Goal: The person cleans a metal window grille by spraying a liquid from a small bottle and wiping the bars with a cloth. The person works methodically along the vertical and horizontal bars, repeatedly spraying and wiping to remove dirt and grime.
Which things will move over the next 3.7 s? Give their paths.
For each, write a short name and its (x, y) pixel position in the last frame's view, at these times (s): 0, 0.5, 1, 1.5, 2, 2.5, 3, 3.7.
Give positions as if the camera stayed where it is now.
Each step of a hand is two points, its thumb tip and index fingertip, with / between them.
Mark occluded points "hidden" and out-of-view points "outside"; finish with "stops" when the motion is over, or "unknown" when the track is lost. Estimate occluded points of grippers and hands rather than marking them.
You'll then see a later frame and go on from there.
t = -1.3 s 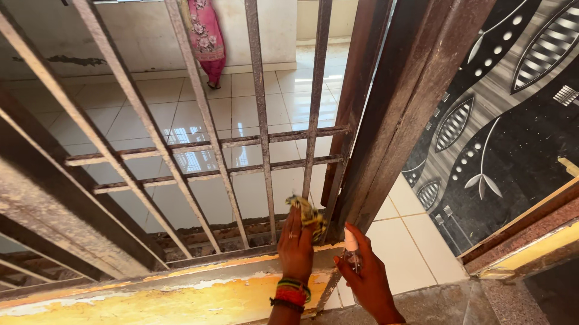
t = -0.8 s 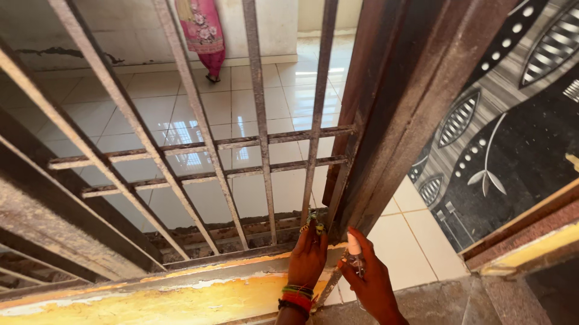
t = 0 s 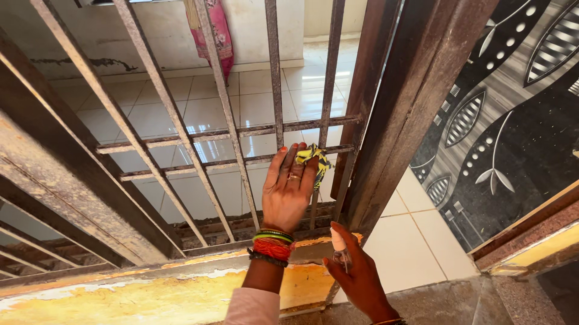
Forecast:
yellow and black patterned cloth: (313, 161) (311, 172) (261, 159) (266, 143) (269, 158) (225, 156) (225, 165) (177, 170)
small clear spray bottle: (341, 254) (348, 221) (329, 249) (323, 257) (307, 261) (285, 267) (244, 279) (204, 200)
left hand: (306, 171)/(313, 157) (304, 184)/(309, 172) (260, 177)/(263, 156) (275, 162)/(272, 149) (263, 182)/(272, 157) (223, 181)/(219, 154) (218, 191)/(222, 164) (173, 190)/(175, 168)
right hand: (324, 260)/(334, 224) (324, 224)/(344, 178) (309, 252)/(323, 207) (303, 264)/(315, 220) (286, 265)/(303, 222) (264, 268)/(286, 228) (222, 284)/(246, 237) (193, 204)/(196, 164)

